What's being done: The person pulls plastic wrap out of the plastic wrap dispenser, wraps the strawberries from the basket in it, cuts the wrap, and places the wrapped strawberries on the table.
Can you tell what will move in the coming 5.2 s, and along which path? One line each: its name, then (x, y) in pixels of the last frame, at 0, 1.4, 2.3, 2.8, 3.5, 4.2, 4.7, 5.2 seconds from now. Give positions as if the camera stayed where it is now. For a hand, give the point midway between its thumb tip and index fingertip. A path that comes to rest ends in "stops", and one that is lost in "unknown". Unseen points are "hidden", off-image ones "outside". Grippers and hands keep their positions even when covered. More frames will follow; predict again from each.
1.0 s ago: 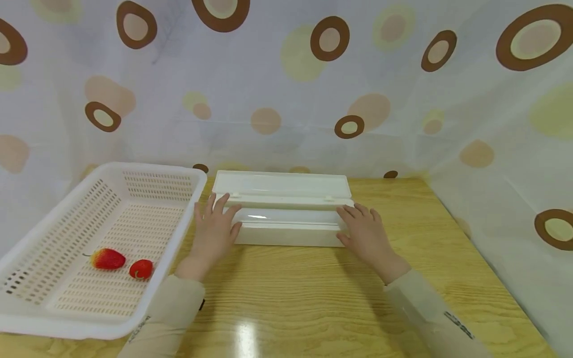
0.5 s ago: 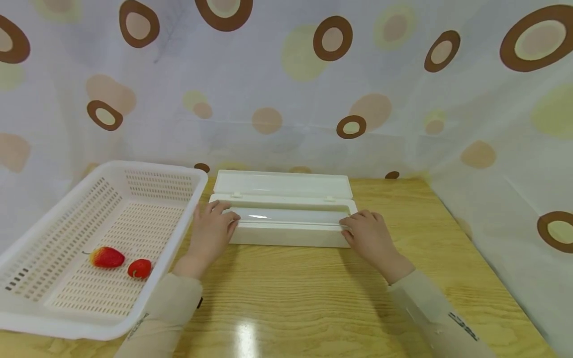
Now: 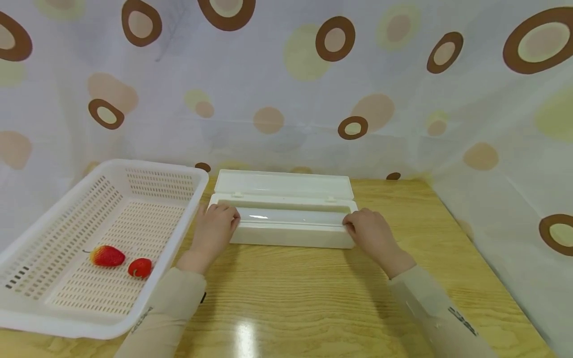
clear plastic wrap sheet: (290, 222) (300, 213) (303, 209) (295, 204) (291, 197) stops
left hand: (247, 218) (263, 211) (261, 205) (246, 192) (233, 178) (231, 171) (227, 168) (217, 170)
right hand: (350, 225) (351, 208) (359, 199) (363, 194) (366, 187) (375, 180) (384, 176) (396, 181)

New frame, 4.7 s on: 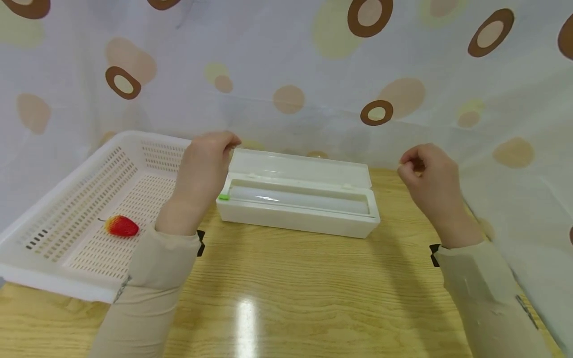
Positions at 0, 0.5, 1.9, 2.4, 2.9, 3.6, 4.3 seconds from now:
clear plastic wrap sheet: (311, 181) (311, 183) (302, 241) (302, 247) (299, 252) (295, 257) (294, 257)
left hand: (245, 148) (236, 149) (215, 260) (217, 277) (222, 292) (233, 298) (236, 297)
right hand: (411, 167) (426, 171) (415, 269) (416, 285) (399, 308) (368, 307) (365, 307)

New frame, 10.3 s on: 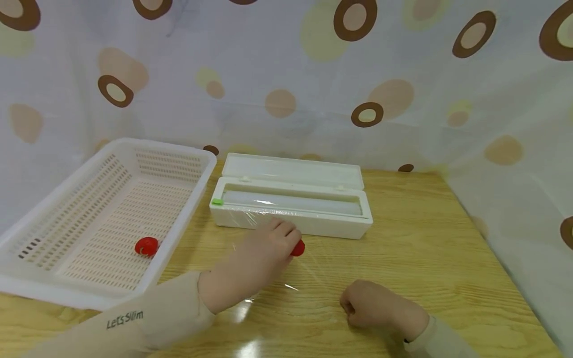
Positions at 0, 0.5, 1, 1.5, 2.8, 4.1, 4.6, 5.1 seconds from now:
red and yellow strawberry: (294, 247) (296, 268) (292, 270) (294, 269) (295, 267) stops
clear plastic wrap sheet: (295, 264) (292, 257) (292, 256) (294, 252) (293, 249) (294, 244) (294, 240) (294, 238)
left hand: (299, 243) (303, 266) (302, 268) (303, 275) (295, 271) (294, 266) (297, 261) (302, 251)
right hand: (358, 309) (357, 309) (359, 307) (356, 293) (353, 279) (308, 256) (303, 252) (301, 250)

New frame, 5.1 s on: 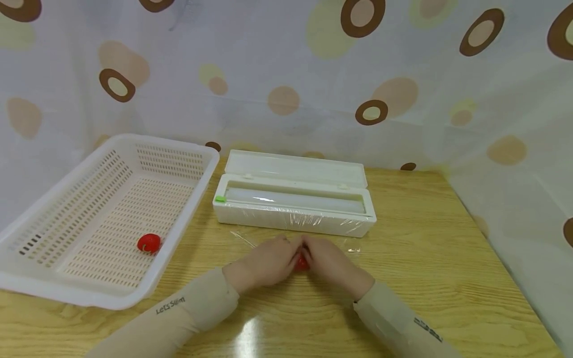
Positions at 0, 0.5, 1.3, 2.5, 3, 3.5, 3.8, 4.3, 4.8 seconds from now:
left hand: (306, 249) (299, 249) (300, 248) (274, 248) unknown
right hand: (304, 248) (306, 249) (300, 258) (302, 263) (300, 263) (302, 262) (302, 262) (298, 255) (315, 257)

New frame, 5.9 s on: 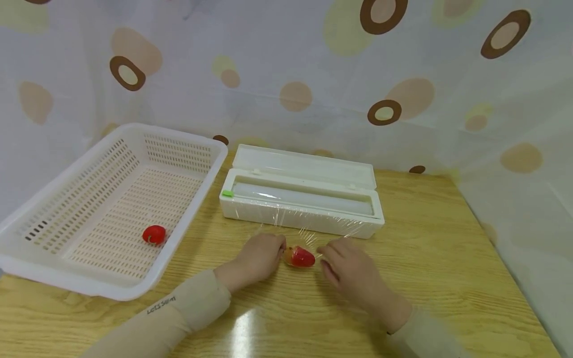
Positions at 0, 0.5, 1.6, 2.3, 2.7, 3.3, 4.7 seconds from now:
red and yellow strawberry: (301, 258) (295, 254) (300, 245) (304, 239) stops
clear plastic wrap sheet: (301, 237) (299, 232) (300, 229) (302, 227) (303, 227) (302, 226) (289, 230)
left hand: (289, 248) (289, 247) (289, 240) (300, 237) (300, 236) (300, 235) (235, 202)
right hand: (328, 252) (308, 249) (309, 243) (312, 234) (323, 240) (325, 239) (306, 235)

